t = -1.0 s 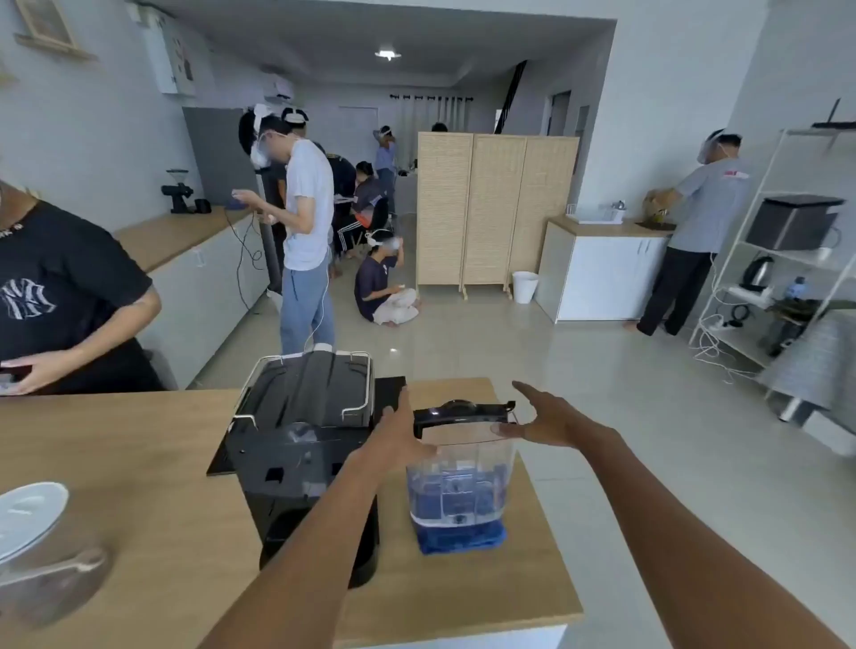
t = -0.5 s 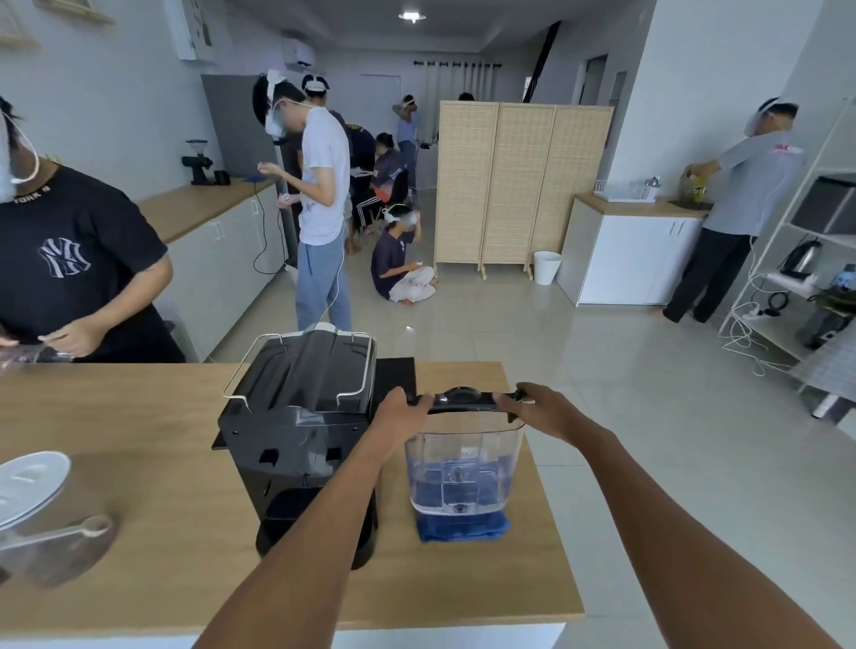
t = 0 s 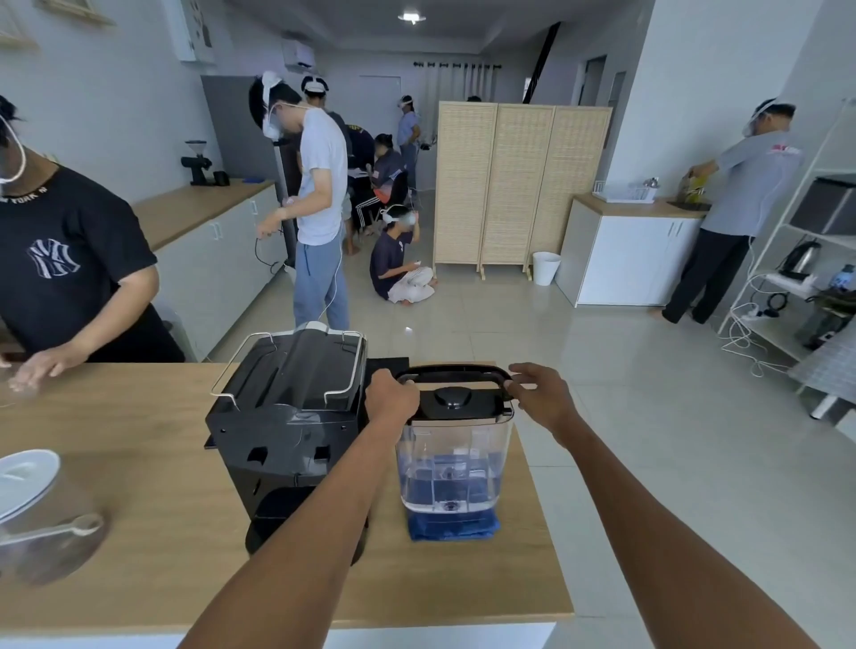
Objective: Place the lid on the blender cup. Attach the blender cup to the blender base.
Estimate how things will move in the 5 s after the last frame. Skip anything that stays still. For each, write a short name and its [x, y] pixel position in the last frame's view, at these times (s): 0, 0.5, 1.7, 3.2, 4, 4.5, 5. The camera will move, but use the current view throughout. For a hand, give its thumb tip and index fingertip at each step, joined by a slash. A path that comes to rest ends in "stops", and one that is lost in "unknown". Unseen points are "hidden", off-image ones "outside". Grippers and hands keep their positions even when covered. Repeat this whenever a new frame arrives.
left hand: [408, 382]/[398, 385] [410, 373]/[416, 374] [422, 413]/[421, 403] [423, 452]/[408, 398] [433, 462]/[405, 390] [446, 458]/[410, 392] [440, 462]/[405, 378]
right hand: [506, 384]/[510, 372] [508, 373]/[501, 371] [507, 421]/[501, 402] [489, 452]/[499, 399] [476, 459]/[492, 395] [480, 466]/[496, 395] [500, 472]/[517, 381]

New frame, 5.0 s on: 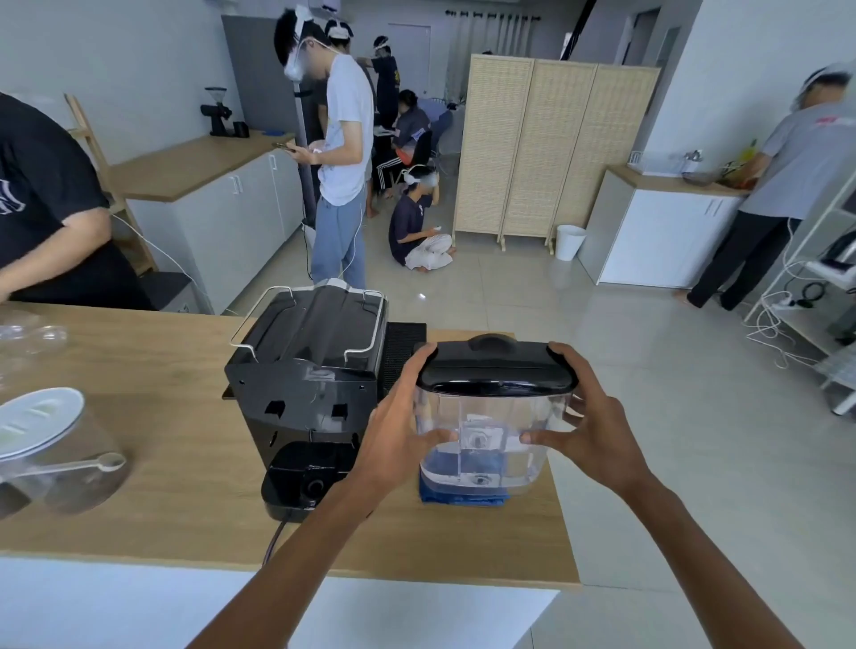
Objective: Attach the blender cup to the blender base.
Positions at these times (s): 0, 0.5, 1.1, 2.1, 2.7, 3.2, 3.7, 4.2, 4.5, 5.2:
clear water tank with black lid: [490, 416] [384, 434] [280, 441] [284, 427] [281, 432] [285, 440] [287, 440] [290, 440] [286, 443] [301, 443]
left hand: [461, 428]/[432, 341] [349, 445]/[305, 343] [244, 445]/[210, 348] [251, 433]/[222, 355] [253, 433]/[214, 354] [255, 442]/[226, 370] [258, 442]/[214, 374] [256, 443]/[216, 375] [254, 443]/[210, 374] [233, 485]/[228, 449]
right hand: [522, 443]/[548, 352] [422, 458]/[449, 357] [317, 460]/[354, 363] [318, 443]/[359, 355] [314, 438]/[359, 352] [319, 441]/[365, 363] [310, 442]/[370, 373] [320, 448]/[375, 374] [313, 450]/[369, 376] [342, 470]/[381, 419]

